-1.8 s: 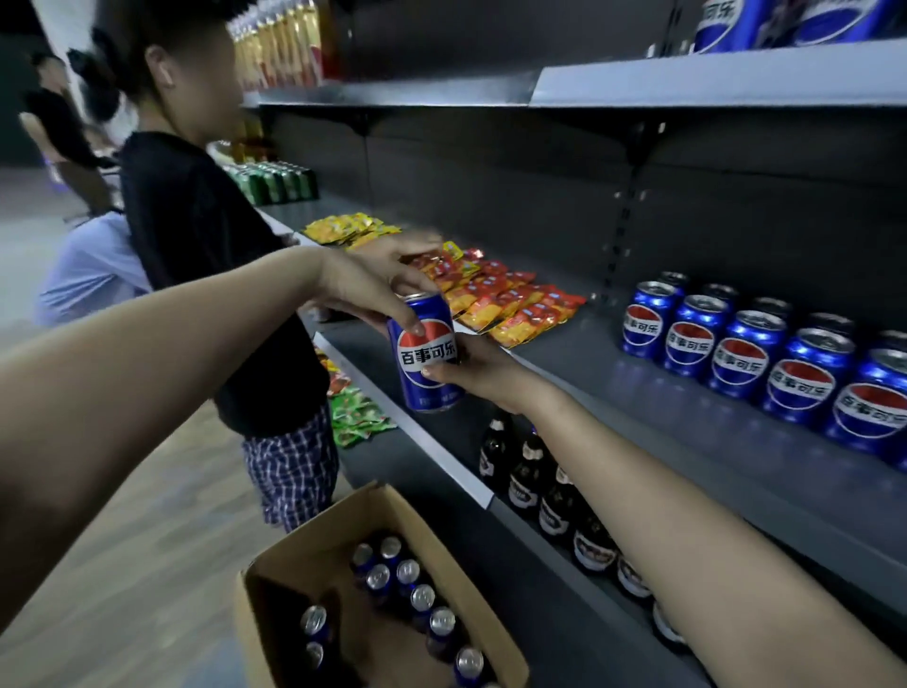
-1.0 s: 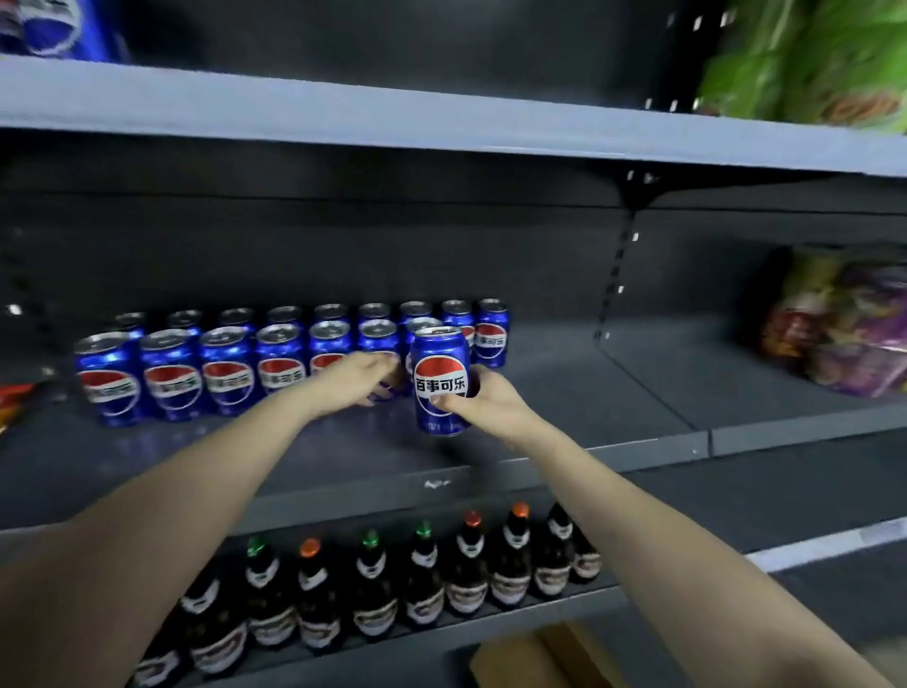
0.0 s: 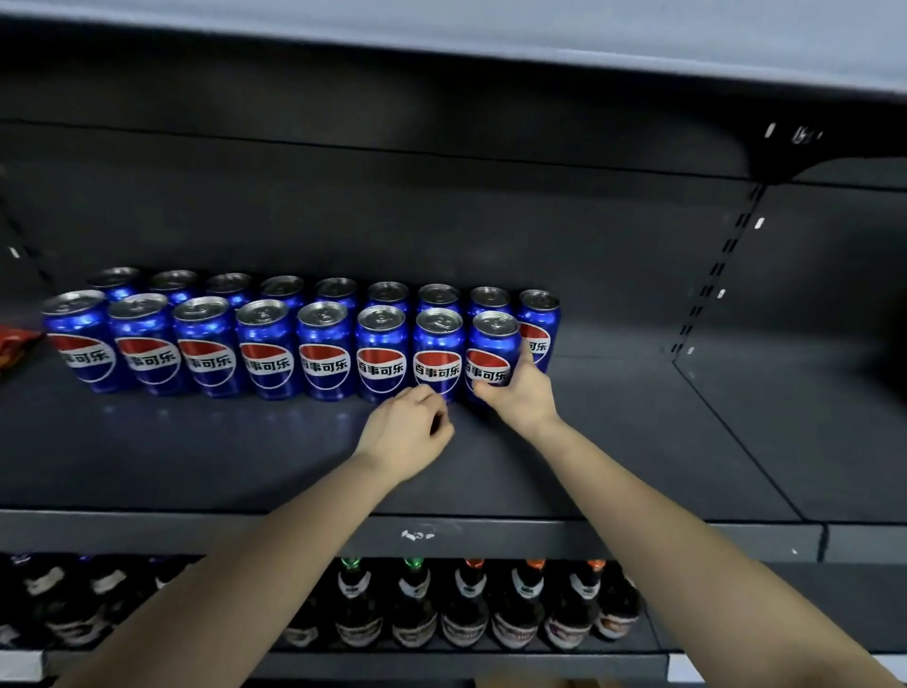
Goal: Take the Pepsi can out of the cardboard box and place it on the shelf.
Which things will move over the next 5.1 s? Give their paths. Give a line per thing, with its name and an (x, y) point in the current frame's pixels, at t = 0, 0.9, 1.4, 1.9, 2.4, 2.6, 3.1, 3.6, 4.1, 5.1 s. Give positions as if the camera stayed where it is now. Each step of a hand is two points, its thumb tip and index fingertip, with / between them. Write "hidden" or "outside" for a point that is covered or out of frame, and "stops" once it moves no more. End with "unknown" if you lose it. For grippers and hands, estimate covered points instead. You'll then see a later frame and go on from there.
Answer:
blue Pepsi can: outside outside outside outside outside outside outside outside (485, 401) (544, 360)
left hand: (449, 412)/(442, 411) outside outside outside outside outside unknown
right hand: (475, 386)/(508, 343) outside outside outside outside outside outside outside (446, 425)/(489, 376) (524, 376)/(561, 348)

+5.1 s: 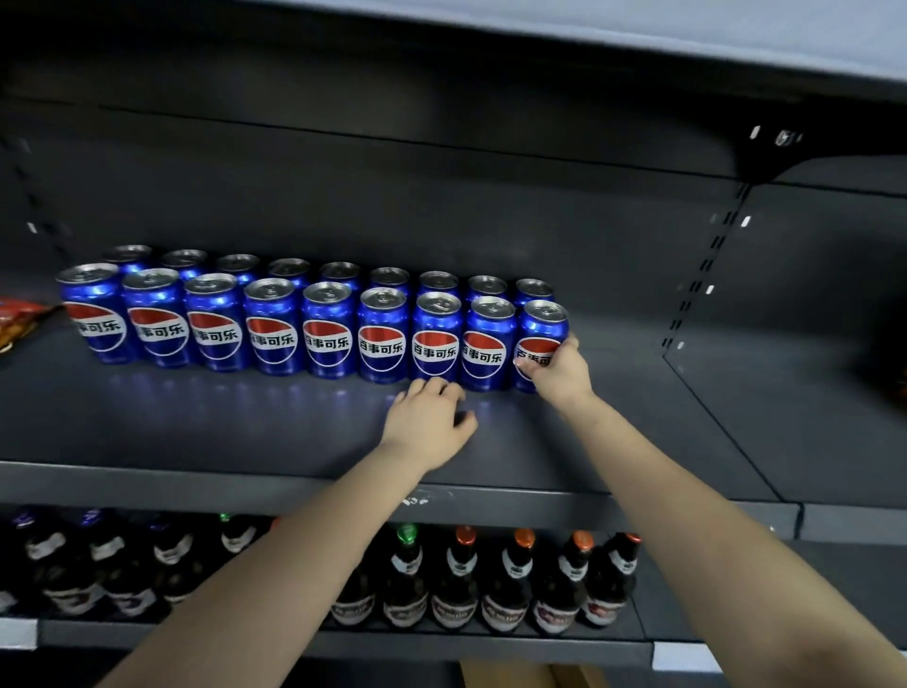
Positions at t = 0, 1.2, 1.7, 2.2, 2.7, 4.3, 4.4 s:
blue Pepsi can: (539, 346) hidden hidden hidden hidden hidden (346, 419)
left hand: (471, 407)/(462, 390) outside outside outside outside unknown
right hand: (518, 360)/(555, 336) outside outside outside outside outside outside

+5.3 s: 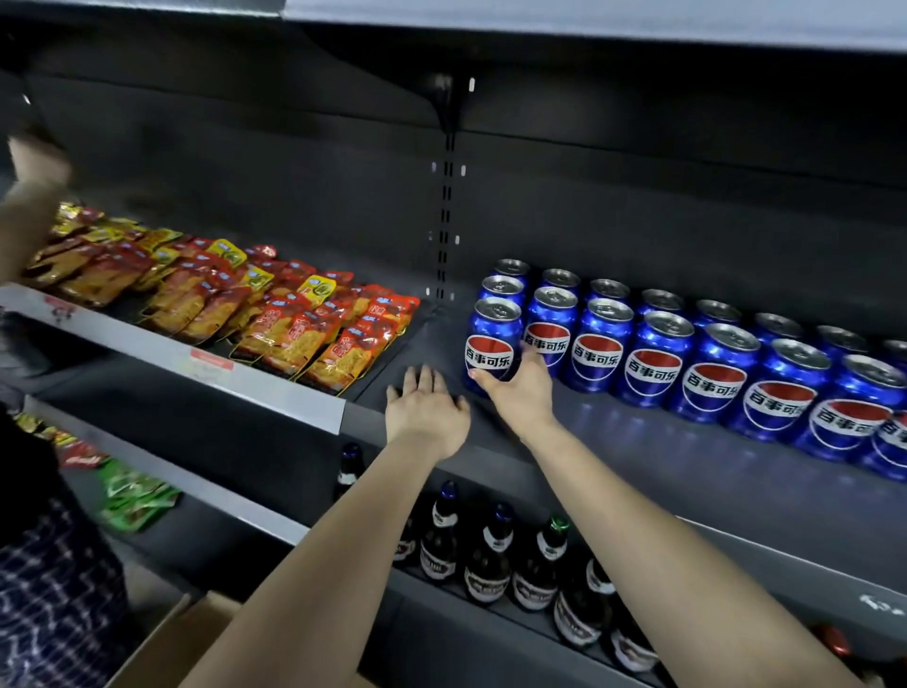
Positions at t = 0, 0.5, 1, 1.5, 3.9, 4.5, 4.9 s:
blue Pepsi can: outside outside outside hidden (430, 449) (559, 375) (542, 357)
left hand: (458, 392)/(431, 363) (370, 431)/(355, 384) outside outside (348, 352)/(353, 351) (514, 414)/(463, 365) (513, 414)/(460, 364)
right hand: (471, 374)/(510, 345) (394, 427)/(413, 388) outside outside (398, 480)/(444, 407) (533, 399)/(580, 352) (517, 383)/(574, 343)

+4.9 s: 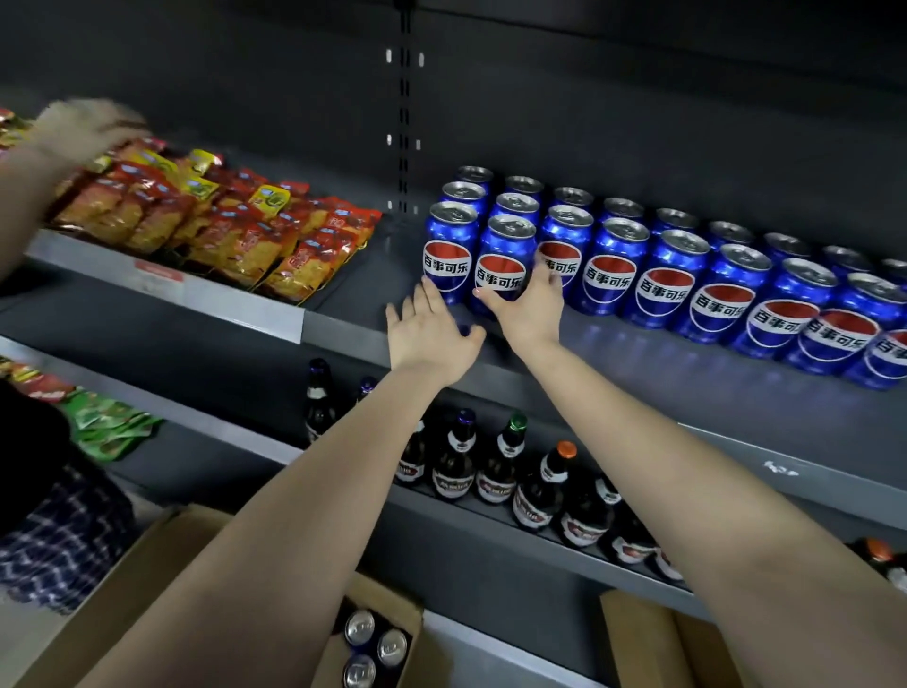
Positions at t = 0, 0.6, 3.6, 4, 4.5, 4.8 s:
blue Pepsi can: (289, 600) (289, 600) (545, 300) (566, 288) (555, 281) (558, 282)
left hand: (474, 321)/(422, 273) (236, 472)/(209, 424) (504, 333)/(500, 296) (492, 328)/(500, 328) (464, 340)/(481, 328) (313, 404)/(334, 389)
right hand: (477, 290)/(535, 252) (248, 472)/(266, 427) (524, 317)/(562, 273) (551, 301)/(585, 273) (545, 297)/(594, 265) (469, 318)/(474, 273)

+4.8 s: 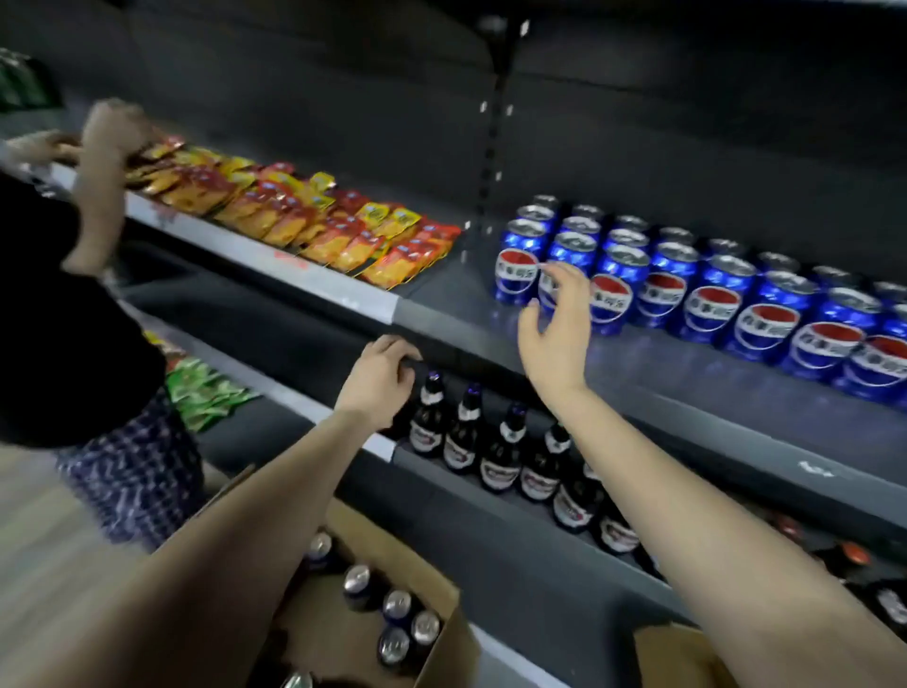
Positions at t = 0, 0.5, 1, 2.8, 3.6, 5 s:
blue Pepsi can: (360, 586) (360, 586) (355, 581) (504, 302) (661, 304) hidden
left hand: (400, 369)/(416, 360) (251, 591)/(255, 577) (360, 602)/(339, 568) (470, 231)/(473, 266) (605, 306)/(611, 245) (230, 555)/(211, 527)
right hand: (537, 304)/(544, 269) (327, 539)/(306, 532) (365, 589)/(354, 568) (469, 312)/(507, 290) (628, 323)/(670, 305) (309, 539)/(300, 513)

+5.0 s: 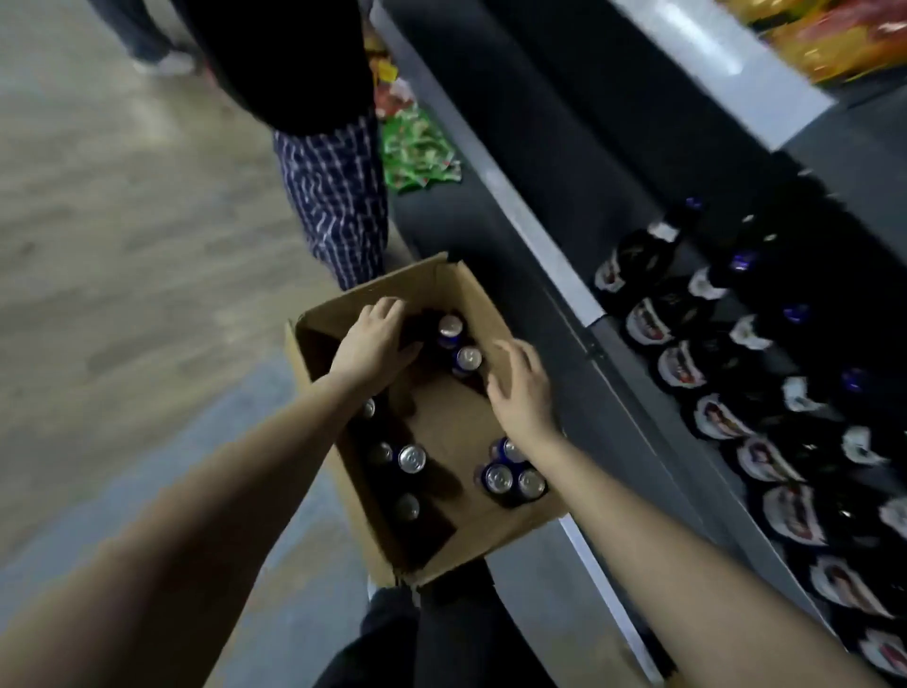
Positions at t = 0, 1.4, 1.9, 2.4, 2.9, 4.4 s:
blue Pepsi can: (468, 363) (430, 340) (442, 218) outside outside hidden
left hand: (417, 344)/(408, 307) (433, 336)/(426, 311) (492, 103)/(480, 89) outside outside (468, 287)/(468, 288)
right hand: (494, 374)/(494, 342) (464, 363)/(483, 337) (405, 232)/(462, 161) outside outside (588, 315)/(571, 286)

